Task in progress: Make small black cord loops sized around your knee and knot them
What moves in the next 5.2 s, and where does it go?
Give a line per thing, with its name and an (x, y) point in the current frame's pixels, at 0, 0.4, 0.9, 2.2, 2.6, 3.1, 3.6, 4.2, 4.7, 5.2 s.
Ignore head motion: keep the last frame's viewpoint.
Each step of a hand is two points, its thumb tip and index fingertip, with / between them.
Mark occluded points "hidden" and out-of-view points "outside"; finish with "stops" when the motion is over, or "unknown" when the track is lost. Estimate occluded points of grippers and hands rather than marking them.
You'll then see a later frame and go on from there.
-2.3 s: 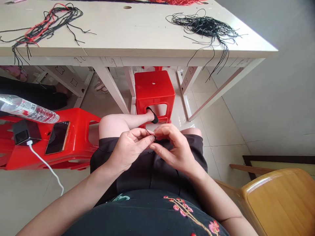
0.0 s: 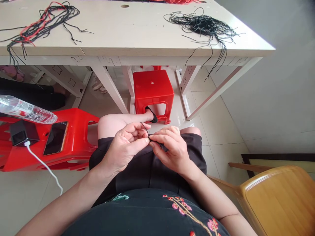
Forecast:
thin black cord: (149, 136) (150, 139) (151, 139) (160, 138) (161, 138) (160, 139) (162, 139) (155, 141) (153, 144) (153, 146)
left hand: (151, 139)/(150, 128) (151, 140)/(150, 127) (153, 147)/(155, 127) (162, 147)/(156, 145) (155, 149)/(150, 149) (155, 145)/(155, 139) (160, 149)/(159, 146) (155, 143)/(153, 138) (154, 146)/(150, 141) (151, 147)/(152, 136)
right hand: (153, 144)/(149, 142) (157, 137)/(157, 142) (151, 138)/(155, 144) (163, 126)/(166, 132) (166, 124)/(168, 131) (167, 124)/(169, 130) (167, 125)/(169, 131) (167, 134)/(169, 123) (156, 145)/(155, 146) (155, 146)/(158, 149)

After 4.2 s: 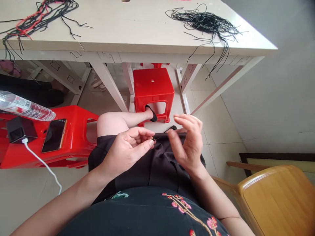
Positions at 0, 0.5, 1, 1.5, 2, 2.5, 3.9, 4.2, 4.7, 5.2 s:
thin black cord: (155, 140) (153, 143) (153, 144) (152, 145) (151, 148) (153, 147) (152, 145) (150, 145) stops
left hand: (155, 141)/(153, 136) (154, 145)/(150, 139) (151, 146)/(153, 135) (151, 146)/(151, 136) (151, 148)/(153, 138) (152, 150)/(155, 148) (151, 146)/(150, 139) (151, 148)/(150, 140) (149, 147)/(148, 141) (149, 144)/(145, 139)
right hand: (167, 133)/(169, 122) (156, 144)/(156, 144) (155, 145)/(158, 148) (156, 146)/(155, 148) (154, 149)/(152, 152) (156, 145)/(157, 148) (154, 145)/(155, 147) (151, 147)/(151, 149) stops

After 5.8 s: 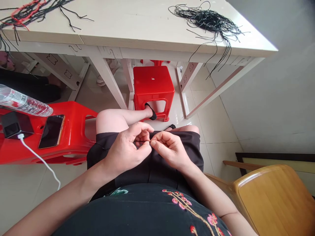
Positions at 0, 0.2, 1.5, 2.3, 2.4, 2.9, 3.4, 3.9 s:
thin black cord: (150, 141) (153, 139) (136, 151) (145, 143) (144, 143) (148, 142) (153, 135) (155, 137)
left hand: (150, 144)/(153, 134) (152, 141)/(152, 130) (135, 149)/(133, 147) (145, 145)/(140, 139) (144, 144)/(140, 138) (146, 141)/(146, 139) (150, 138)/(151, 128) (151, 137)/(156, 126)
right hand: (151, 142)/(153, 146) (154, 137)/(157, 142) (133, 151)/(139, 157) (144, 146)/(146, 148) (144, 146)/(146, 148) (149, 142)/(152, 146) (155, 134)/(156, 139) (157, 136)/(158, 142)

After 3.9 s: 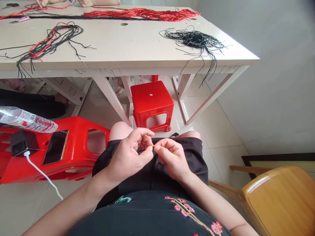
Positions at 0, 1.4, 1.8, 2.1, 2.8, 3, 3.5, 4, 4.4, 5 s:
thin black cord: (153, 147) (154, 149) (154, 151) (153, 149) (147, 154) (149, 151) (152, 150) (151, 151) stops
left hand: (149, 147)/(153, 137) (151, 152)/(151, 144) (155, 151)/(149, 143) (155, 150)/(151, 144) (147, 155)/(148, 143) (149, 152)/(149, 143) (153, 153)/(151, 147) (150, 152)/(148, 147) (152, 154)/(151, 147) (149, 154)/(155, 148)
right hand: (154, 146)/(156, 151) (155, 150)/(158, 151) (155, 153)/(156, 155) (154, 151)/(155, 152) (148, 156)/(145, 157) (151, 153)/(148, 154) (154, 152)/(153, 152) (152, 155)/(154, 156) (155, 155)/(155, 158) (155, 155)/(156, 160)

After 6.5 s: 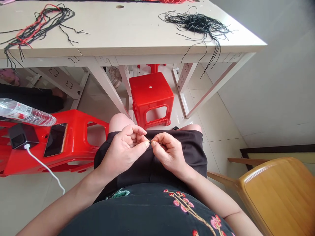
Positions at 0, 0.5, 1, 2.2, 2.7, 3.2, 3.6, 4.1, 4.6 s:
left hand: (149, 142)/(144, 135) (150, 144)/(145, 138) (152, 143)/(148, 138) (148, 143)/(149, 138) (148, 143)/(147, 135) (146, 145)/(159, 136) (150, 147)/(161, 131) (154, 140)/(153, 131) (152, 144)/(157, 136)

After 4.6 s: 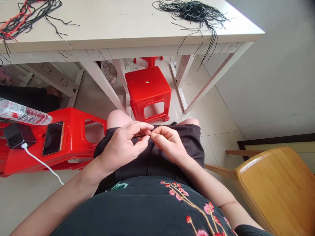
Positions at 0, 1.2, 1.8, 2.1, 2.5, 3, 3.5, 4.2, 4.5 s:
thin black cord: (150, 134) (156, 122) (151, 126) (151, 133) (150, 134) (150, 135) (149, 135) (148, 141) (147, 140)
left hand: (148, 138)/(153, 129) (126, 125)/(121, 116) (138, 130)/(132, 125) (150, 134)/(147, 131) (146, 136)/(147, 125) (148, 138)/(150, 125) (149, 137)/(143, 128) (146, 143)/(150, 127) (146, 141)/(146, 131)
right hand: (150, 133)/(154, 140) (194, 120)/(193, 125) (203, 113)/(203, 114) (154, 137)/(151, 127) (154, 136)/(155, 134) (151, 136)/(153, 138) (151, 138)/(151, 139) (149, 143)/(149, 147) (149, 141)/(149, 144)

